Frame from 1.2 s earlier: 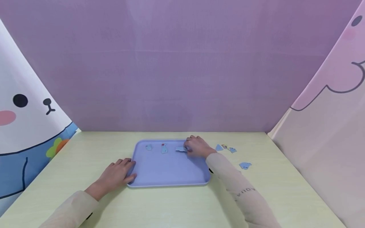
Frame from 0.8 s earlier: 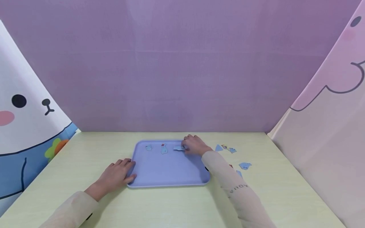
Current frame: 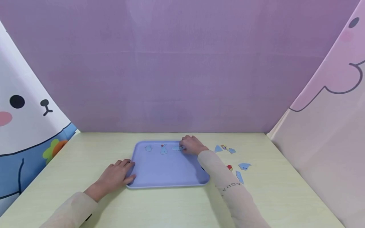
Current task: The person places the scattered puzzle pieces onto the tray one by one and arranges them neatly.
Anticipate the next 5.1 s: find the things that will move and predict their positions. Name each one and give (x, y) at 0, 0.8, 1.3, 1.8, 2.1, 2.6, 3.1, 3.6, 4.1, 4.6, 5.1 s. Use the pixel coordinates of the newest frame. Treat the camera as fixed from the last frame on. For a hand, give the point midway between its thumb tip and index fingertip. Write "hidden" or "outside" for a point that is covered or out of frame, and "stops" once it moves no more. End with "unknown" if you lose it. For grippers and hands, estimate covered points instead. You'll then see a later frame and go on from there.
right hand: (180, 150) (181, 150) (184, 148) (192, 147) (200, 146) (211, 147) (214, 149) stops

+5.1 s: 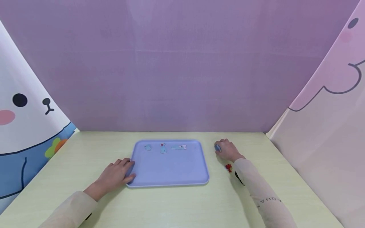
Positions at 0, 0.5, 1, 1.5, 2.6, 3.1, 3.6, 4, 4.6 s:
triangular blue puzzle piece: (218, 148) (218, 148) (217, 149) (214, 147) (199, 146) (195, 147) stops
right hand: (214, 149) (214, 149) (214, 151) (210, 150) (196, 149) (192, 149) stops

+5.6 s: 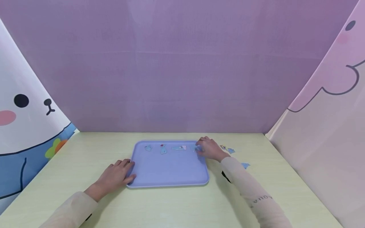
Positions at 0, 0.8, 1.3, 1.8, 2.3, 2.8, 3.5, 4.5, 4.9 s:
right hand: (195, 149) (210, 149) (219, 150) (225, 150) (228, 151) (229, 152) (229, 152) (228, 152) (224, 152)

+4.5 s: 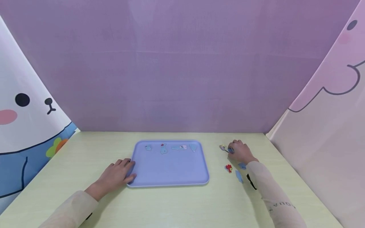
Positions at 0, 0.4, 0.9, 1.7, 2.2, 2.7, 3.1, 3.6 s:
blonde princess puzzle piece: (227, 149) (223, 148) (217, 148) (205, 150) (196, 152) (186, 153) (178, 155) (167, 156)
right hand: (228, 152) (225, 152) (219, 150) (206, 153) (197, 155) (188, 156) (181, 157) (170, 159)

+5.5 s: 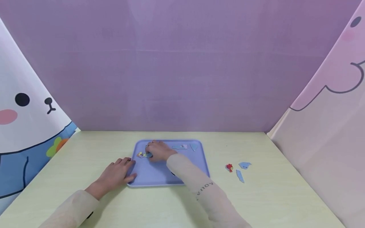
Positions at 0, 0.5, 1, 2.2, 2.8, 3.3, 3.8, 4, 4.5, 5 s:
right hand: (147, 158) (147, 158) (148, 156) (170, 158) (182, 161) (192, 162) (203, 163) (208, 164) (220, 166) (227, 169)

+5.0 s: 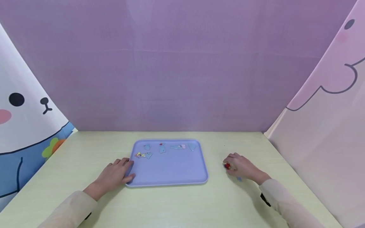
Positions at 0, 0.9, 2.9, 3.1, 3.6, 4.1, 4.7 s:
red-haired character puzzle piece: (227, 166) (228, 166) (216, 162) (212, 162) (203, 162) (193, 164) (180, 163)
right hand: (225, 168) (226, 170) (214, 164) (210, 164) (201, 166) (190, 167) (178, 166)

